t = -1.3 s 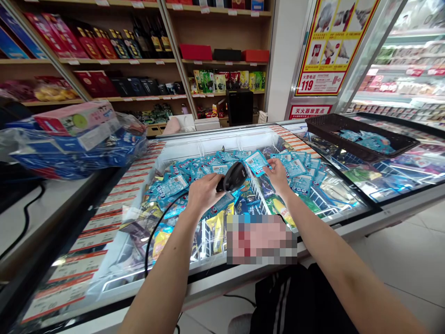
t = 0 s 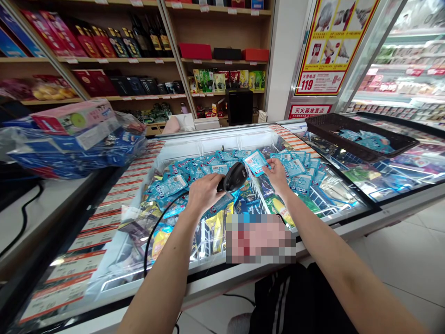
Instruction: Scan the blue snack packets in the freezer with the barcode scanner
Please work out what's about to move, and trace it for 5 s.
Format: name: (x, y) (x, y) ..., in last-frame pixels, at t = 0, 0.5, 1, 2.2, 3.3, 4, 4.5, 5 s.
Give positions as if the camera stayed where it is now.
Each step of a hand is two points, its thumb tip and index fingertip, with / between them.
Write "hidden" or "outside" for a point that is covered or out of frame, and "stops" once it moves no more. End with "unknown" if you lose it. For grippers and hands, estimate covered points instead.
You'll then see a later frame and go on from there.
black barcode scanner: (234, 177) (234, 178) (234, 178) (225, 177) (225, 179) (227, 178) (232, 179) (233, 179)
blue snack packet: (257, 163) (257, 163) (285, 163) hidden hidden hidden hidden hidden
blue snack packet: hidden hidden hidden hidden (246, 171) (254, 164) stops
left hand: (224, 189)/(225, 179) (225, 188)/(226, 179) (223, 188)/(225, 180) (215, 187)/(217, 178) (213, 189)/(216, 180) (216, 189)/(218, 180) (221, 190)/(223, 180) (222, 191)/(224, 180)
right hand: (264, 167)/(267, 162) (265, 166)/(265, 157) (285, 163)/(284, 157) (261, 170)/(257, 169) (253, 172)/(252, 171) (259, 169)/(263, 162) (263, 166)/(261, 164) (262, 166)/(257, 166)

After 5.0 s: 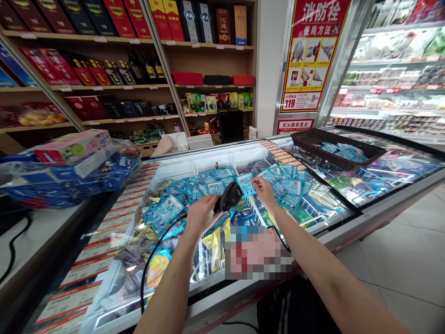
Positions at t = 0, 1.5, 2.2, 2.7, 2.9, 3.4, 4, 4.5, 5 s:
black barcode scanner: (229, 197) (229, 196) (225, 195) (221, 194) (219, 193) (213, 193) (201, 194) (198, 198) (204, 198)
blue snack packet: (246, 184) (246, 184) (262, 176) (269, 176) stops
left hand: (220, 209)/(221, 198) (221, 207)/(221, 198) (217, 207)/(217, 198) (213, 205)/(212, 197) (212, 205)/(211, 197) (206, 205)/(205, 197) (194, 208)/(192, 199) (189, 212)/(188, 203) (196, 209)/(195, 201)
right hand: (256, 183)/(251, 182) (256, 183)/(251, 182) (265, 181)/(267, 174) (268, 182)/(270, 175) (261, 186)/(259, 185) (253, 189)/(249, 189) (230, 209)/(231, 202) (225, 216)/(229, 205) (235, 205)/(235, 201)

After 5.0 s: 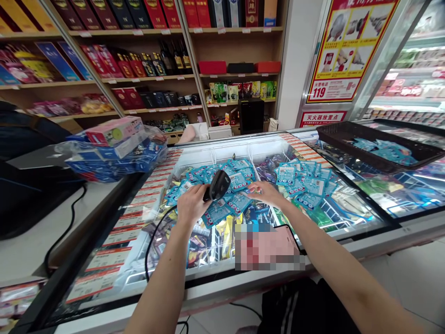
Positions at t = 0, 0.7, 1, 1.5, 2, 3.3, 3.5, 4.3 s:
black barcode scanner: (218, 186) (222, 185) (230, 177) (238, 184) (244, 187) stops
blue snack packet: (238, 202) (239, 204) (253, 180) (264, 171) (266, 175) (268, 174) (269, 174) (282, 171)
left hand: (210, 196)/(210, 188) (214, 195)/(214, 187) (223, 188)/(222, 180) (228, 194)/(230, 185) (233, 197)/(235, 188) stops
right hand: (248, 196)/(248, 193) (242, 210)/(242, 194) (258, 180)/(261, 177) (273, 169)/(272, 165) (275, 171)/(274, 165) (276, 170)/(276, 160) (276, 170)/(276, 160) (289, 168)/(288, 160)

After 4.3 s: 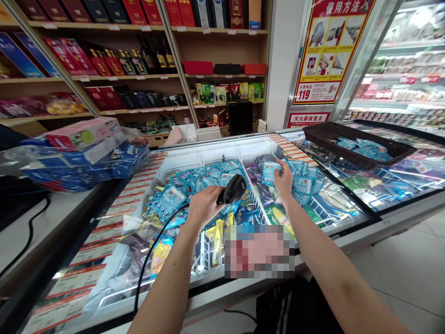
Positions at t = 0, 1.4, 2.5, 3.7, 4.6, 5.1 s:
black barcode scanner: (233, 189) (210, 183) (222, 187) (231, 188) (231, 188) (226, 186)
blue snack packet: hidden (230, 188) (248, 178) (258, 173) (258, 172) (277, 169)
left hand: (222, 201)/(225, 190) (205, 195)/(202, 187) (213, 198)/(213, 190) (220, 200)/(221, 190) (220, 201)/(221, 190) (216, 198)/(217, 190)
right hand: (277, 169)/(277, 161) (241, 192)/(238, 188) (250, 185)/(254, 175) (260, 176)/(262, 169) (261, 176)/(262, 167) (278, 172)/(284, 163)

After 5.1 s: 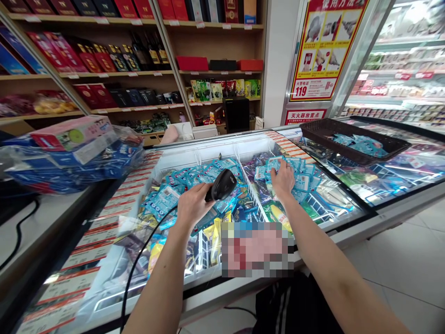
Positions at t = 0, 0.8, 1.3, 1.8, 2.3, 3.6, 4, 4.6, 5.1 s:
black barcode scanner: (222, 185) (210, 178) (207, 183) (213, 185) (220, 187) stops
blue snack packet: hidden hidden (232, 189) (237, 182) (246, 173) (245, 174) (246, 174) (251, 170) (275, 168)
left hand: (213, 197)/(213, 189) (202, 191)/(200, 184) (201, 195)/(199, 187) (204, 197)/(204, 188) (210, 200)/(210, 191) stops
right hand: (276, 169)/(281, 160) (249, 181)/(244, 174) (241, 191)/(241, 187) (245, 187)/(246, 179) (253, 176)/(254, 171) (253, 176)/(254, 173) (253, 177)/(254, 173) (258, 173)/(259, 166) (278, 166)/(282, 163)

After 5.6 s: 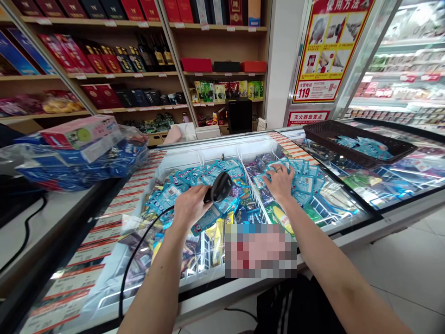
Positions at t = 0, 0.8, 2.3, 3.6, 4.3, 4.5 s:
blue snack packet: hidden (232, 187) (245, 178) (250, 174) stops
right hand: (265, 176)/(267, 174) (237, 190)/(234, 181) (250, 179)/(250, 172) (254, 176)/(256, 170) stops

